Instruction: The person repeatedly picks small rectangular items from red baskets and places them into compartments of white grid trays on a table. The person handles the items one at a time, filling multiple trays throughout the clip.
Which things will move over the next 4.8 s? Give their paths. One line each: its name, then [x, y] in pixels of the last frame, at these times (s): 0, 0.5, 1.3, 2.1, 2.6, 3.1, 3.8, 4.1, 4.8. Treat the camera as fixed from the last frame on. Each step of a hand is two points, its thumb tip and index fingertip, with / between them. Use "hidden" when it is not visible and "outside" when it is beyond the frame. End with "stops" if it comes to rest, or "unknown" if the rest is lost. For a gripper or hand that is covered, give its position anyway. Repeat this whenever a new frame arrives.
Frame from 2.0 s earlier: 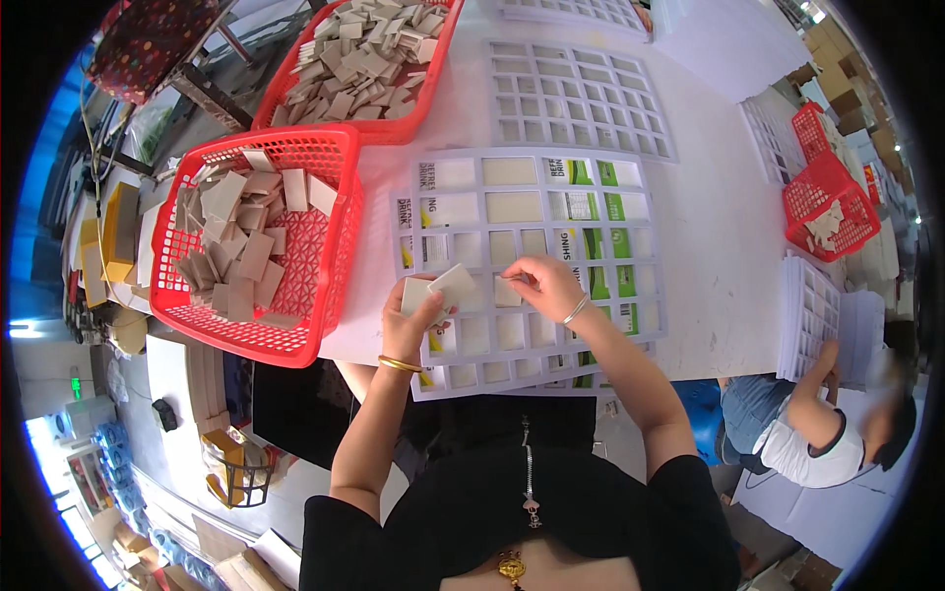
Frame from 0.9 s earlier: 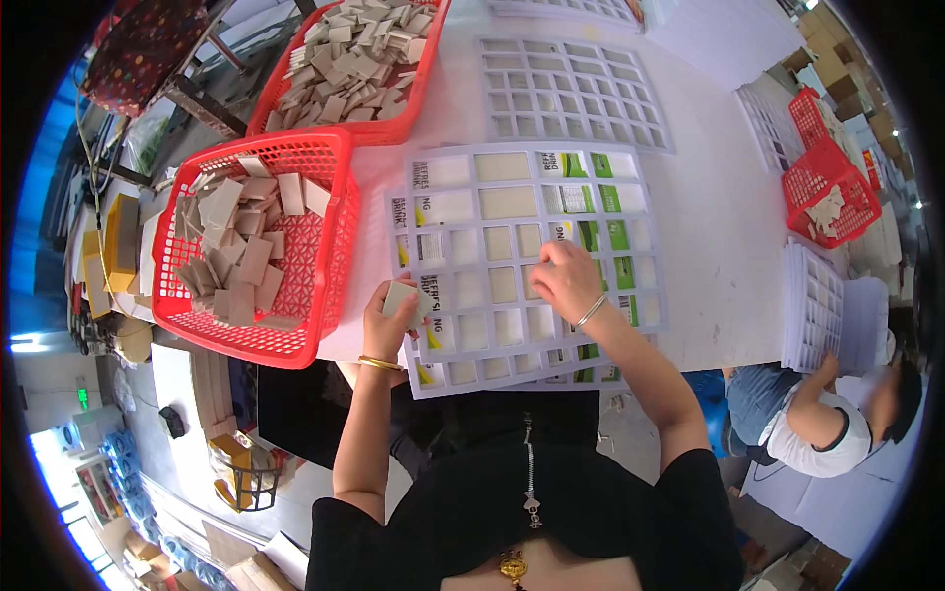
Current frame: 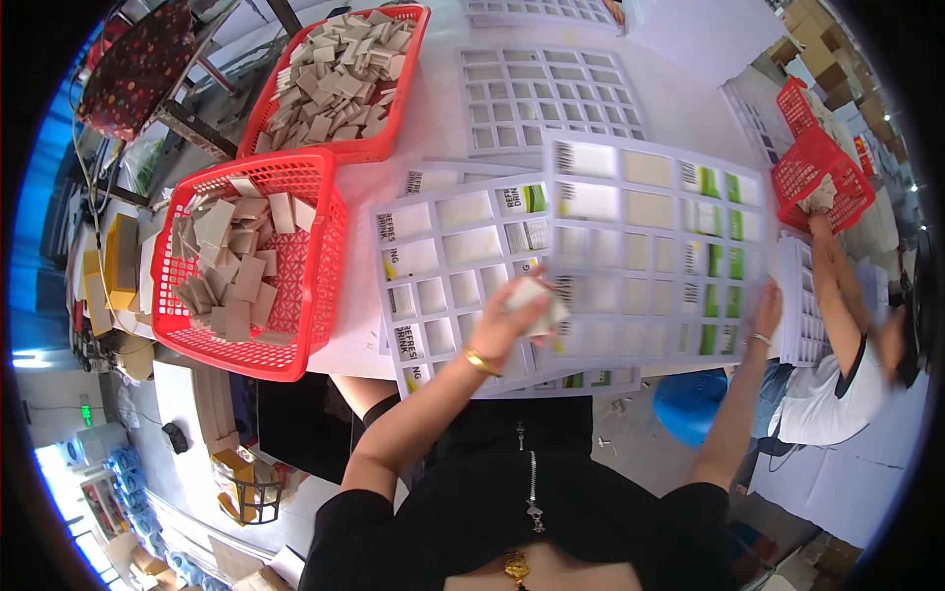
white grid tray with green labels: [654, 251] [698, 277] [698, 277] [698, 277] [698, 277] hidden hidden hidden hidden
bunch of small cardboard pieces: [534, 303] [566, 308] [423, 298] hidden hidden hidden hidden hidden hidden
small cardboard piece: hidden hidden hidden hidden hidden [497, 269] [535, 295] [566, 298] [507, 322]
left hand: [545, 298]/[550, 287] [559, 290]/[575, 289] [430, 298]/[427, 294] [465, 276]/[467, 250] [417, 290]/[407, 276] [350, 279]/[340, 261] [383, 111]/[377, 108] [365, 130]/[363, 128] [451, 313]/[454, 299]
right hand: [768, 280]/[768, 276] [662, 276]/[658, 262] [507, 275]/[501, 267] [496, 288]/[492, 271] [468, 308]/[454, 286] [508, 276]/[509, 263] [549, 294]/[544, 273] [568, 298]/[567, 277] [515, 319]/[508, 309]

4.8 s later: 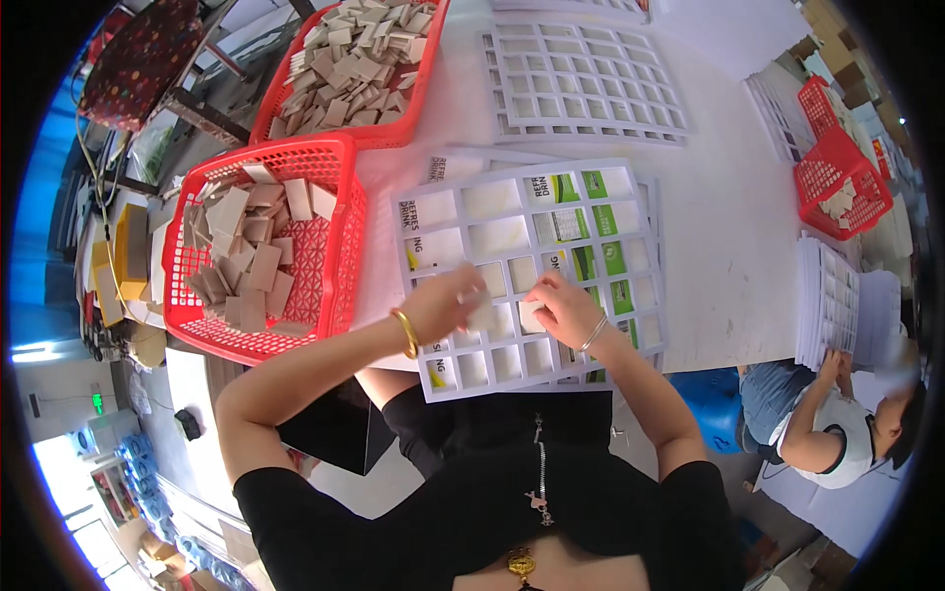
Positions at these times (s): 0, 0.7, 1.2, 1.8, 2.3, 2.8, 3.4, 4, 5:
large cardboard rectangle: hidden hidden hidden hidden [483, 230] [506, 227] [493, 237] hidden [497, 235]
large cardboard rectangle: hidden hidden hidden hidden [458, 244] [435, 250] [435, 262] [480, 249] [482, 201]
left hand: [475, 305]/[479, 291] [461, 308]/[473, 287] [241, 281]/[226, 273] [314, 294]/[305, 279] [423, 263]/[418, 250] [419, 238]/[421, 222] [448, 292]/[421, 278] [464, 279]/[447, 257] [439, 268]/[393, 234]
right hand: [539, 311]/[533, 301] [522, 341]/[514, 328] [515, 345]/[509, 335] [516, 346]/[511, 336] [508, 261]/[511, 221] [518, 234]/[525, 202] [511, 242]/[515, 227] [500, 225]/[487, 205] [502, 200]/[486, 192]

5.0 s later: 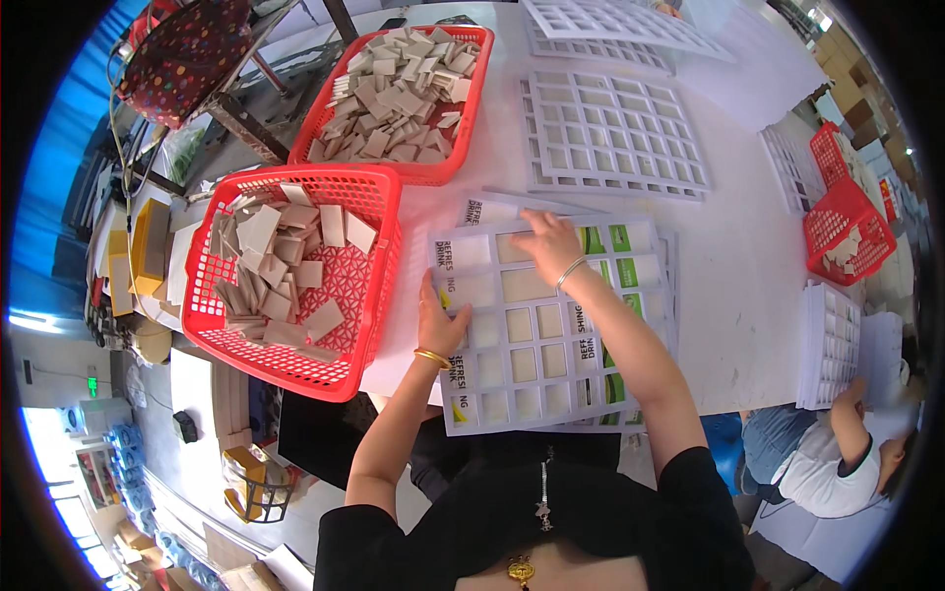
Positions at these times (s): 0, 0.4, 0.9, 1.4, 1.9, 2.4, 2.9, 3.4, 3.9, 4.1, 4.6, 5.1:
white grid tray with green labels: [549, 321] [548, 316] [546, 313] [692, 325] [740, 334] [837, 357] [837, 357] hidden hidden hidden hidden hidden
large cardboard rectangle: hidden hidden hidden hidden hidden hidden hidden [551, 295] [569, 231] [553, 220] [553, 223] [562, 233]
large cardboard rectangle: hidden hidden hidden hidden hidden hidden hidden [551, 295] [615, 296] [631, 299] [598, 271] [541, 259]
left hand: [467, 307]/[426, 270] [448, 302]/[415, 277] [448, 327]/[423, 300] [626, 338]/[609, 288] [485, 296]/[485, 266] [289, 352]/[301, 317] [335, 325]/[321, 293] [525, 316]/[547, 265] [549, 252]/[557, 215] [535, 238]/[546, 210] [533, 259]/[555, 238] [460, 264]/[437, 246]
right hand: [533, 247]/[518, 237] [546, 253]/[549, 224] [657, 334]/[673, 321] [788, 357]/[790, 354] [772, 327]/[790, 322] [751, 301]/[768, 283] [733, 318]/[750, 298] [582, 302]/[578, 267] [634, 294]/[626, 280] [649, 297]/[642, 284] [610, 276]/[619, 261] [551, 260]/[554, 247]

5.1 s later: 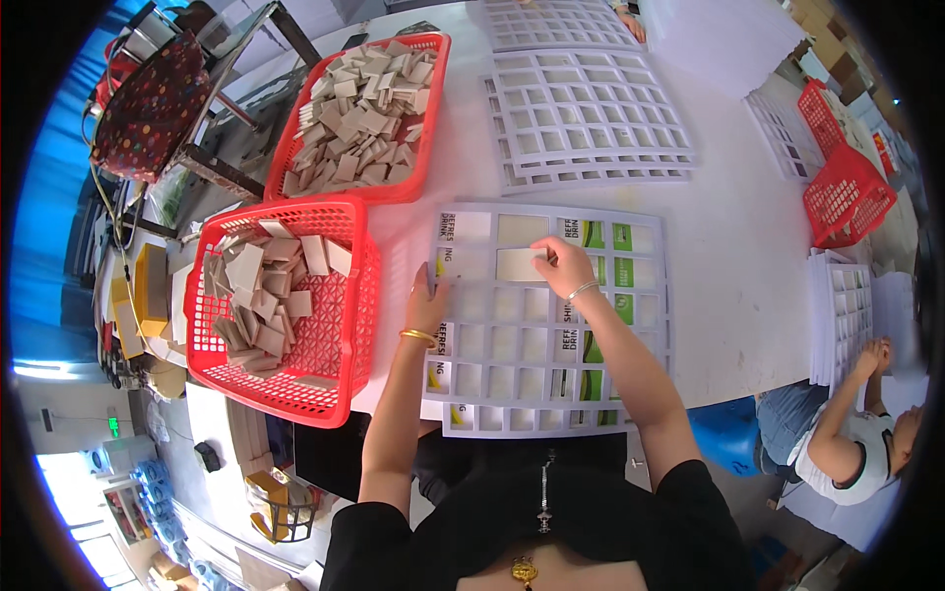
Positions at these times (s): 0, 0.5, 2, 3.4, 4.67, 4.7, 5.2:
white grid tray with green labels: [546, 303] [561, 317] stops
large cardboard rectangle: [521, 264] [537, 279] stops
bunch of small cardboard pieces: hidden hidden hidden [485, 264] [494, 340] [495, 340] [510, 341]
small cardboard piece: hidden hidden hidden [539, 297] [527, 317] stops
left hand: [443, 277]/[419, 262] [468, 305]/[437, 281] [391, 210]/[389, 189] [502, 267]/[500, 261] [492, 337]/[497, 328] [493, 338]/[497, 328] [521, 341]/[524, 332]
right hand: [533, 263]/[536, 249] [551, 279]/[547, 268] [536, 318]/[533, 296] [553, 296]/[554, 285] [569, 312]/[563, 302] [569, 313]/[562, 302] [551, 340]/[552, 325]

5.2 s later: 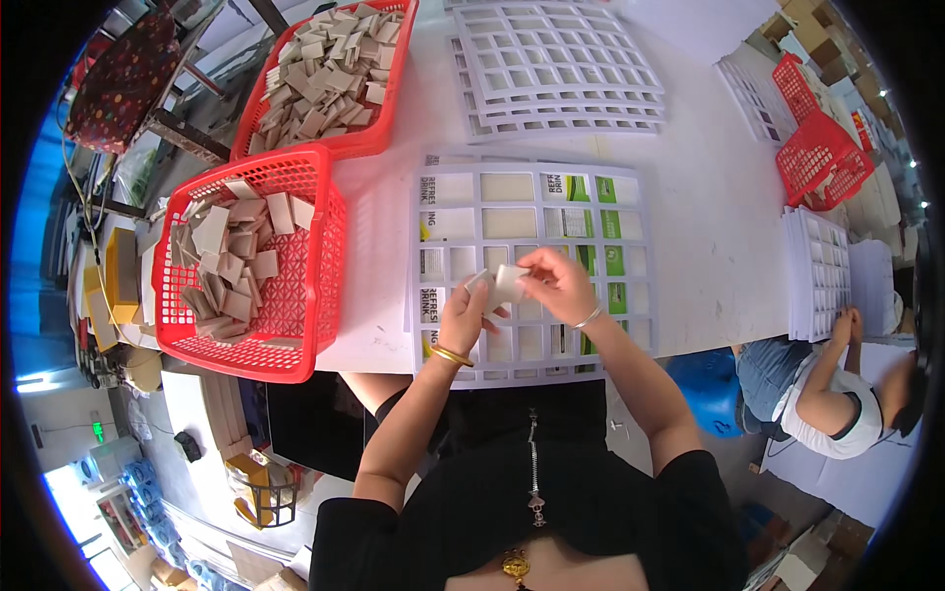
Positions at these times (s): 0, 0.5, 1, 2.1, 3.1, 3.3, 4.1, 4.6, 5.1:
white grid tray with green labels: [532, 260] [532, 260] [532, 260] [563, 239] [738, 268] stops
bunch of small cardboard pieces: [480, 285] [497, 297] hidden hidden hidden hidden hidden hidden hidden
small cardboard piece: [509, 282] [529, 297] [527, 303] [565, 291] hidden hidden hidden hidden hidden
large cardboard rectangle: hidden hidden hidden hidden hidden hidden hidden [236, 217] [411, 257]
left hand: [491, 284]/[494, 277] [495, 296]/[497, 286] [489, 314]/[500, 304] [448, 299]/[427, 270] [228, 225]/[191, 217] [232, 239]/[202, 225] [229, 254]/[209, 228] [249, 231]/[221, 221] [418, 298]/[402, 249]
right hand: [522, 282]/[523, 266] [539, 292]/[537, 283] [541, 307]/[534, 299] [684, 293]/[688, 289] [716, 230]/[738, 213] [717, 242]/[737, 221] [599, 262]/[605, 230] [490, 297]/[484, 266] [471, 298]/[473, 241]

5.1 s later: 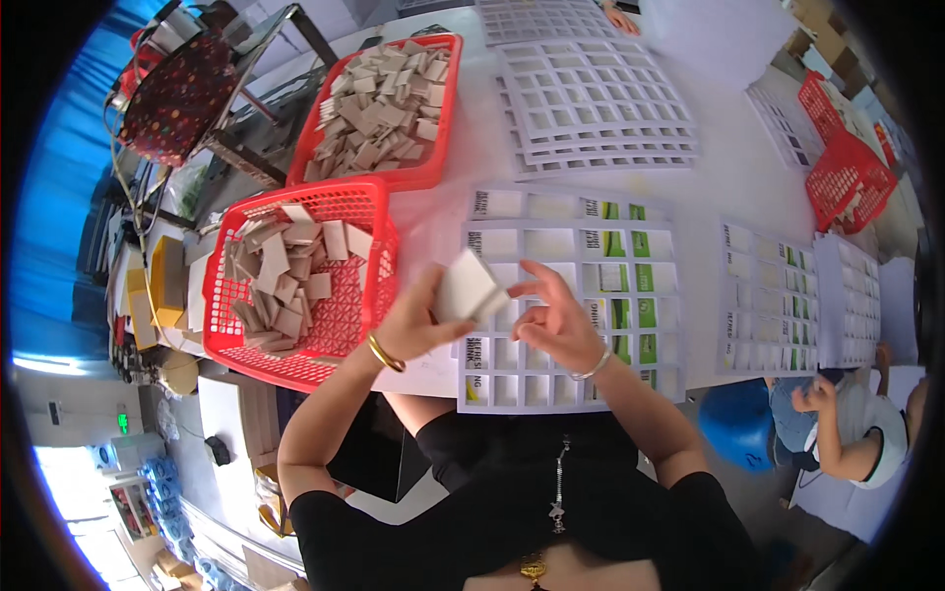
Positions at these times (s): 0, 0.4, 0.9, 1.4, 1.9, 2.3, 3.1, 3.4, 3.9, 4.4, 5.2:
large cardboard rectangle: [467, 287] [523, 246] [553, 241] stops
large cardboard rectangle: [481, 297] [595, 302] [641, 291] [593, 274] [551, 277] stops
bunch of small cardboard pieces: hidden hidden hidden hidden hidden hidden hidden hidden [369, 104] [503, 213] [483, 295]
left hand: [469, 325]/[456, 279] [511, 276]/[507, 229] [535, 260]/[543, 231] [536, 254]/[552, 245] [509, 260]/[526, 260] [537, 281]/[535, 257] [401, 100]/[384, 78] [400, 106]/[410, 77] [369, 114]/[367, 92] [478, 225]/[485, 185] [470, 266]/[474, 274]
right hand: [519, 327]/[522, 275] [607, 304]/[615, 279] [653, 291]/[659, 276] [609, 272]/[614, 255] [562, 274]/[565, 263] [560, 277]/[560, 265] [554, 310]/[554, 295] [555, 316]/[556, 299] [549, 309]/[555, 296] [534, 232]/[542, 203] [552, 305]/[559, 298]

